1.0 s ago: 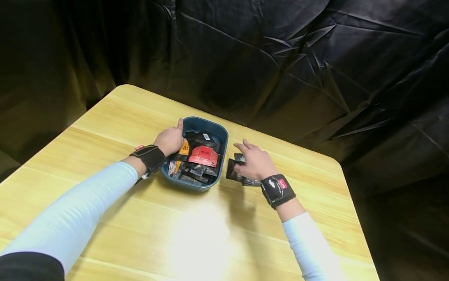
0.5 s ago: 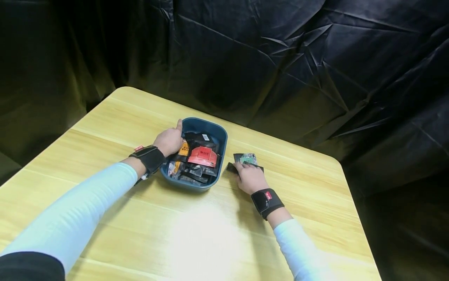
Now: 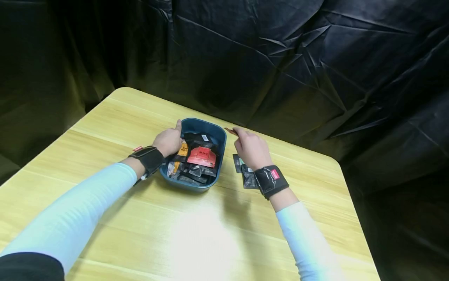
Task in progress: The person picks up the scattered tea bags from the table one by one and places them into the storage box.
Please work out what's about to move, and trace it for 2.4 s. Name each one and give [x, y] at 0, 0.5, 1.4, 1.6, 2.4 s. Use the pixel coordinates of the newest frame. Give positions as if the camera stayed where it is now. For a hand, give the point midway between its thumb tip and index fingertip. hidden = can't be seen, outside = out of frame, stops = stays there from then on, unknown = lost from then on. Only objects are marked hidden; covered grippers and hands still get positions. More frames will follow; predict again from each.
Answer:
black tea bag packet: [231, 131] [202, 138] stops
black tea bag packet: [249, 179] [249, 179] [244, 143] [223, 128] [190, 151]
right hand: [231, 135] [216, 140] [242, 147] [222, 132] [240, 170]

